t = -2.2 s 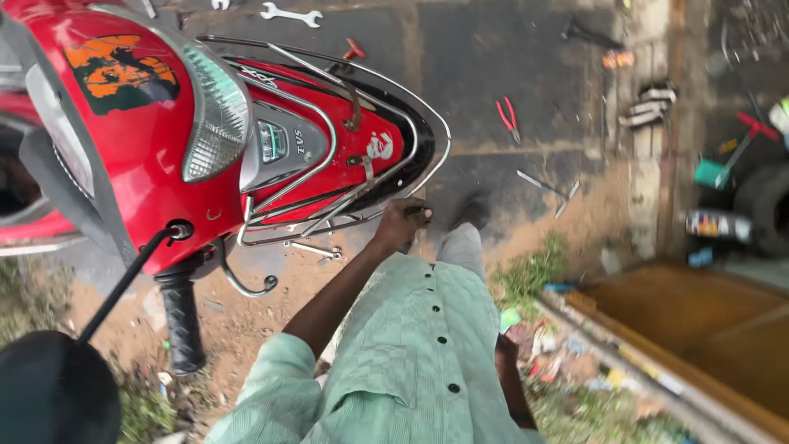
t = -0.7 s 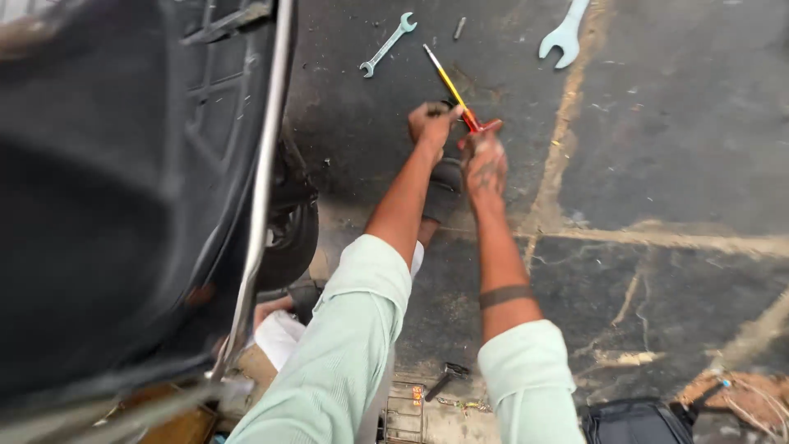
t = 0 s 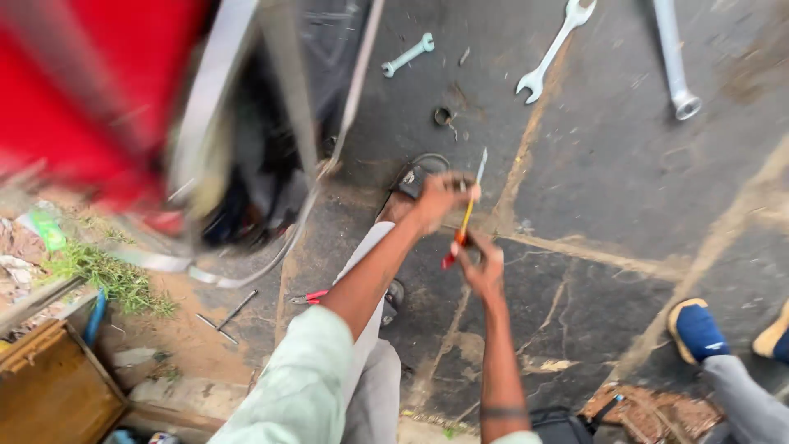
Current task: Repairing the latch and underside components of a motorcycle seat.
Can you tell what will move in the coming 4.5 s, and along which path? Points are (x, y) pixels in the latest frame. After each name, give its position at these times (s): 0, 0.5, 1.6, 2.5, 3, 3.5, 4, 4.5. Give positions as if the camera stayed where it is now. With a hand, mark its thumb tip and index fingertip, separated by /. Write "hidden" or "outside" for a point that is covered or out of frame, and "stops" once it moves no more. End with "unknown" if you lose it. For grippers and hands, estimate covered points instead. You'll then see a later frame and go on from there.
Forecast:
T-handle wrench with red grip and yellow shaft: (467, 216) outside hidden outside hidden outside outside outside
bunch of small metal bolts: (459, 186) (270, 381) hidden hidden hidden hidden hidden hidden
left hand: (477, 193)/(476, 181) (241, 362)/(278, 346) outside outside (218, 324)/(228, 330) outside outside outside
right hand: (453, 246)/(461, 229) (354, 409)/(332, 389) outside outside outside outside (185, 187)/(251, 174) (198, 123)/(265, 125)

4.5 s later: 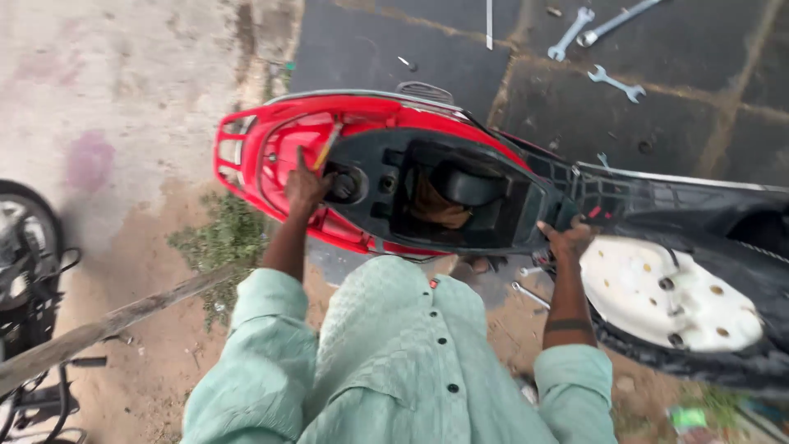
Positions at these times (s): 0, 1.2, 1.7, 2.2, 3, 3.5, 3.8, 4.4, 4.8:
T-handle wrench with red grip and yellow shaft: (323, 155) (314, 117) (316, 115) (309, 128) (472, 181) (673, 248) (674, 228) (597, 212) (549, 201)
black scooter seat with white underside: (684, 302) (684, 302) (684, 302) (684, 302) (684, 302) (623, 300) (625, 285) (718, 352) (711, 328)
black plastic storage bin: (441, 194) (463, 155) (461, 153) (462, 170) (443, 168) stops
left hand: (335, 176)/(294, 146) (331, 153)/(300, 134) (335, 154)/(307, 141) (323, 165)/(296, 163) (483, 203)/(473, 177) (643, 267)/(674, 236) (649, 245)/(661, 218) unknown
right hand: (538, 225)/(578, 218) (559, 228)/(552, 196) (537, 218)/(535, 186) (532, 222)/(522, 195) (569, 343)/(579, 351) (584, 337)/(609, 338) (610, 331)/(636, 339) outside outside

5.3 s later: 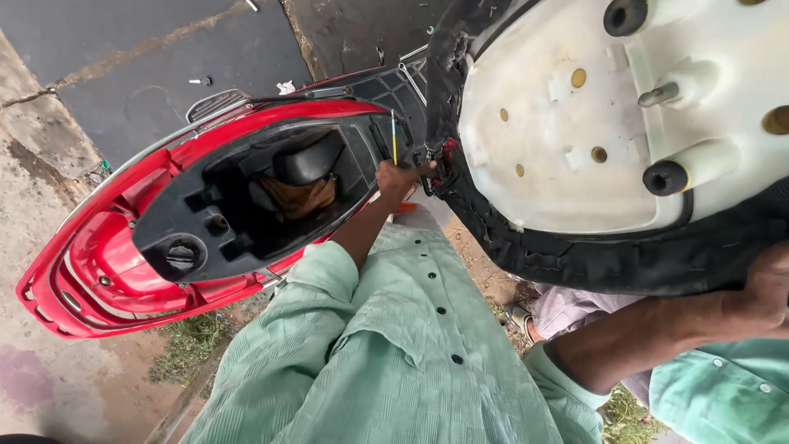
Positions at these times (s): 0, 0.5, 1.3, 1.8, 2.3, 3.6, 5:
T-handle wrench with red grip and yellow shaft: (394, 154) (408, 144) (419, 144) (422, 145) (406, 131) (409, 41) (440, 17)
black scooter seat with white underside: (616, 136) (609, 107) (607, 113) (618, 132) (625, 144) (618, 143) (624, 164)
left hand: (432, 165)/(406, 176) (434, 144)/(427, 162) (448, 149)/(425, 167) (444, 158)/(434, 166) (446, 148)/(418, 142) (461, 87)/(440, 60) (486, 44)/(455, 17)
right hand: (761, 233)/(788, 235) (722, 200)/outside (723, 228)/outside unknown

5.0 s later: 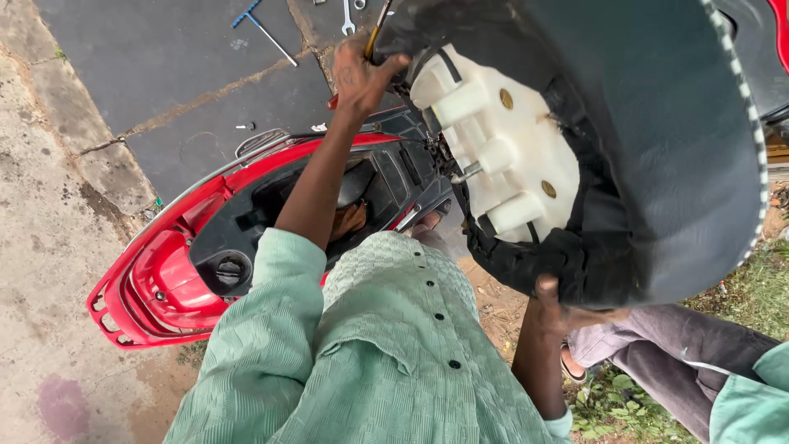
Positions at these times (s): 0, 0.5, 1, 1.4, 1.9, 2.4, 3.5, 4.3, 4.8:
T-handle wrench with red grip and yellow shaft: (371, 43) (382, 41) (393, 72) (401, 97) (409, 100) (399, 89) (448, 34) (446, 32) (445, 18)
black scooter seat with white underside: (555, 148) (570, 161) (595, 165) (578, 174) (575, 172) (596, 163) (552, 145) (586, 77) (621, 64)
left hand: (411, 59)/(387, 43) (423, 54)/(393, 28) (415, 74)/(384, 56) (440, 116)/(386, 99) (446, 115)/(397, 112) (442, 101)/(395, 93) (472, 77)/(448, 53) (464, 68)/(455, 52) (471, 57)/(447, 40)
right hand: (541, 279)/(615, 254) (555, 267)/(626, 236) (550, 294)/(602, 266) (574, 297)/(569, 270) (582, 296)/(612, 266) (580, 271)/(637, 245) (617, 282)/(592, 261) (448, 173)/(452, 170) (448, 181)/(448, 179)

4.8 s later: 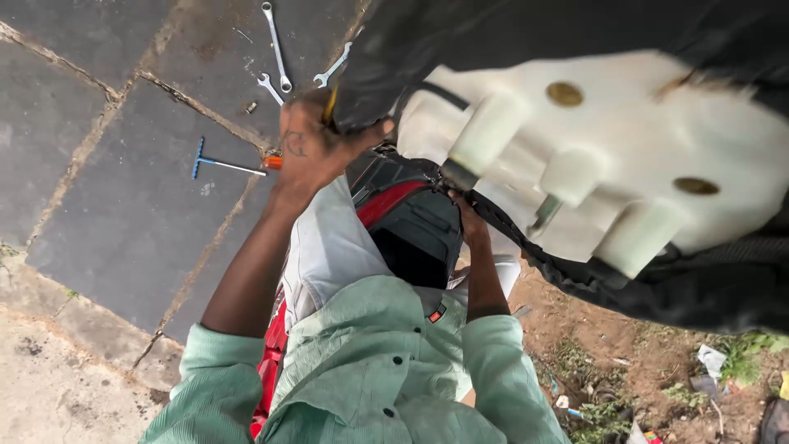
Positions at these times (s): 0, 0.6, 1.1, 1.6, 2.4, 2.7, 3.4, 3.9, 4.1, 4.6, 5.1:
T-handle wrench with red grip and yellow shaft: (329, 109) (318, 130) (399, 228) (420, 207) (426, 214) (415, 226) (403, 217) (395, 217) (395, 219) (399, 226) (406, 233)
black scooter seat with white underside: (579, 154) (607, 186) (566, 208) stops
left hand: (386, 127)/(349, 126) (383, 145)/(333, 154) (408, 225)/(420, 230) (429, 194)/(433, 197) (426, 213)/(420, 215) (429, 191)/(431, 187) (432, 160)/(431, 135) (425, 168)/(414, 144) (427, 165)/(411, 145) (428, 162)/(413, 146) (437, 165)/(407, 154)
right hand: (455, 187)/(454, 181) (457, 179)/(454, 177) (453, 178)/(455, 173) (454, 181)/(454, 176) (454, 180)/(457, 171) (452, 180)/(457, 169) (451, 177)/(457, 160) (453, 189)/(451, 179) (458, 188)/(456, 173) (447, 177)/(449, 167) (450, 175)/(452, 164)

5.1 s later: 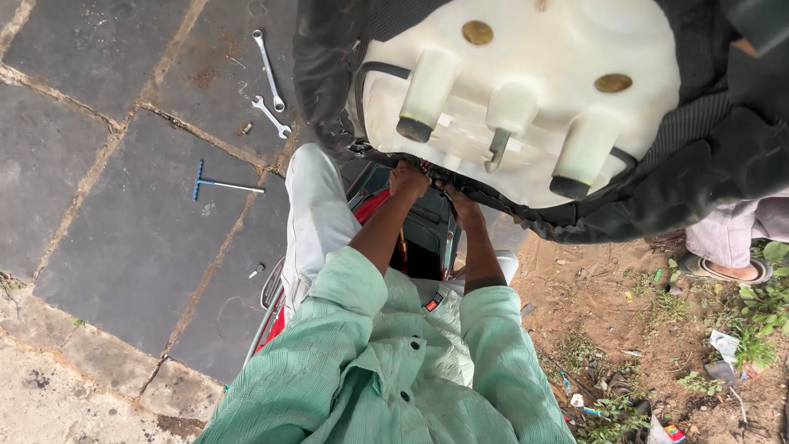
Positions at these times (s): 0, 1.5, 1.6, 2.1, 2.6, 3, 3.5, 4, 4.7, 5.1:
T-handle wrench with red grip and yellow shaft: (402, 241) hidden hidden hidden hidden hidden hidden (443, 220) (441, 187) (440, 185)
black scooter seat with white underside: (524, 99) (484, 121) (494, 114) (528, 158) (566, 147) (566, 130) (568, 99) (584, 103) stops
left hand: (427, 174)/(399, 166) (362, 152)/(318, 129) (374, 154)/(326, 128) (384, 142)/(346, 112) (402, 159)/(364, 135) (399, 156)/(364, 130) (404, 134)/(348, 103) (394, 132)/(360, 109) (394, 138)/(367, 127) (392, 138)/(365, 128)
right hand: (439, 179)/(440, 170) (441, 186)/(444, 180) (439, 187)/(442, 181) (458, 210)/(469, 220) (393, 244)/(400, 237) (392, 238)/(395, 229) (405, 257)/(404, 249) (453, 243)/(457, 223) (460, 190)/(472, 172) (458, 187)/(470, 168)

